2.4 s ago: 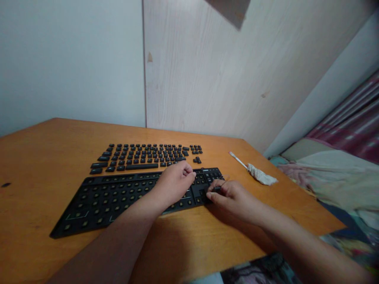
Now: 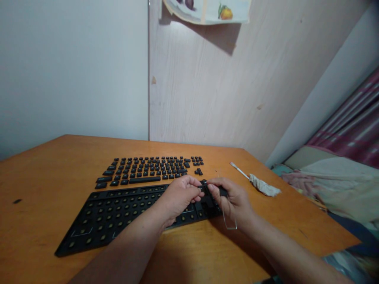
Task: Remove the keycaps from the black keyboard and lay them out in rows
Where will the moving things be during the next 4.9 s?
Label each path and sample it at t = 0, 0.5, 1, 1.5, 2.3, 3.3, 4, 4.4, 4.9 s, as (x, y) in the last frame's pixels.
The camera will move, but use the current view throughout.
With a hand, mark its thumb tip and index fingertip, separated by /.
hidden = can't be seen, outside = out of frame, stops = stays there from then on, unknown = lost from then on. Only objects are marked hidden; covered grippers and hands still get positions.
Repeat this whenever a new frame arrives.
wire keycap puller: (221, 194) (217, 197) (218, 198) (221, 189) (215, 171) stops
small black keycap: (202, 189) (202, 190) (202, 190) (207, 182) (205, 171) (203, 172) stops
left hand: (200, 192)/(201, 187) (200, 194)/(202, 189) (201, 193)/(202, 190) (198, 188)/(198, 184) (193, 180)/(191, 181) (193, 181)/(191, 185) stops
right hand: (211, 189)/(207, 186) (206, 195)/(202, 190) (206, 197)/(201, 192) (210, 186)/(207, 183) (207, 174)/(206, 173) stops

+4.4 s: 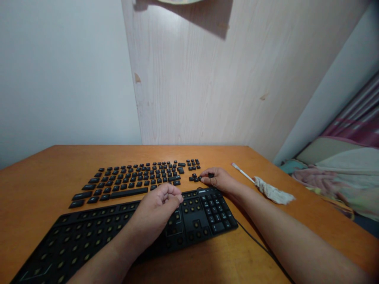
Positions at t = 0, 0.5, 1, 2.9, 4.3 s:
wire keycap puller: (211, 175) (211, 175) (211, 175) (219, 173) (228, 167)
left hand: (182, 197)/(182, 199) (183, 197)/(182, 200) (184, 196)/(182, 200) (185, 201)/(185, 199) (207, 255)/(194, 194)
right hand: (202, 181)/(201, 179) (202, 181)/(200, 178) (202, 180)/(200, 178) (209, 174)/(209, 181) (217, 168)/(220, 171)

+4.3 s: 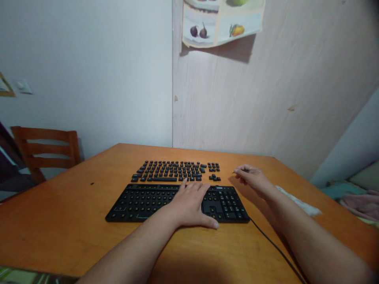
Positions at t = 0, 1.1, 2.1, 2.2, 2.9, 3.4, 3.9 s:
wire keycap puller: (245, 170) (237, 170) (245, 168) (245, 168) (248, 168) (243, 168) (239, 174)
left hand: (219, 231)/(212, 187) (216, 229)/(209, 187) stops
right hand: (234, 170)/(237, 173) (231, 176)/(232, 173) (239, 163)/(242, 171) (239, 164)/(242, 171) (242, 163)/(245, 170) (237, 163)/(242, 171) (229, 172)/(233, 179)

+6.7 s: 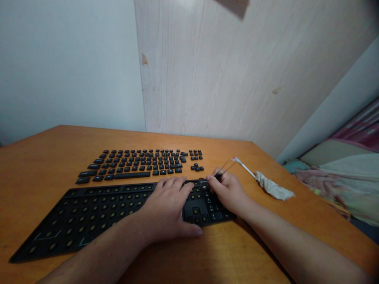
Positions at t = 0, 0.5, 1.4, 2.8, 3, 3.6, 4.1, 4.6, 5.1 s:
wire keycap puller: (218, 176) (214, 179) (214, 182) (230, 161) (231, 161) (229, 162) (228, 163) (226, 168) (225, 168)
small black keycap: (204, 187) hidden hidden (218, 170) stops
right hand: (209, 177)/(211, 184) (205, 181)/(206, 187) (207, 183)/(209, 186) (222, 162)/(224, 166) (223, 160)/(226, 166) (223, 160)/(223, 163) (222, 164)/(223, 163) (217, 173)/(222, 173) (218, 173)/(219, 173)

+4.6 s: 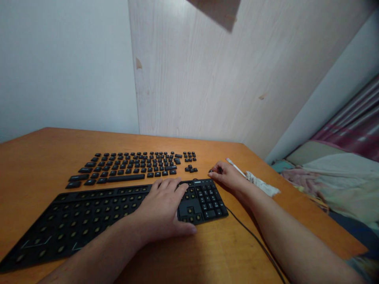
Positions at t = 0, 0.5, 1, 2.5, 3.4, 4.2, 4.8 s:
wire keycap puller: (219, 169) (218, 169) hidden (204, 151) (205, 152) (206, 152) (210, 150)
small black keycap: (211, 171) (211, 172) hidden (202, 154) (202, 154) stops
left hand: (194, 231)/(189, 188) (193, 230)/(188, 188) (192, 231)/(187, 188) (185, 231)/(186, 189) (188, 232)/(187, 189) stops

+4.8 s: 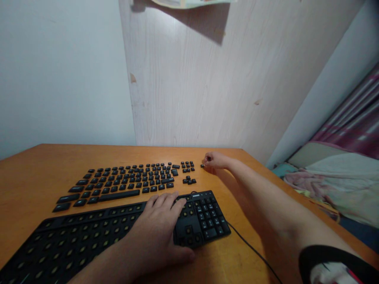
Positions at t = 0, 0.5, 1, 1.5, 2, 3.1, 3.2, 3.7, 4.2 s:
wire keycap puller: (209, 159) (232, 161) (235, 166) (235, 164) (221, 168) (210, 184) stops
right hand: (207, 165)/(207, 164) (228, 165)/(230, 165) (232, 171)/(232, 170) (230, 166)/(230, 164) (215, 170)/(213, 174) (203, 195)/(204, 196) (203, 197)/(204, 198) (200, 197)/(206, 200) (201, 196)/(205, 195)

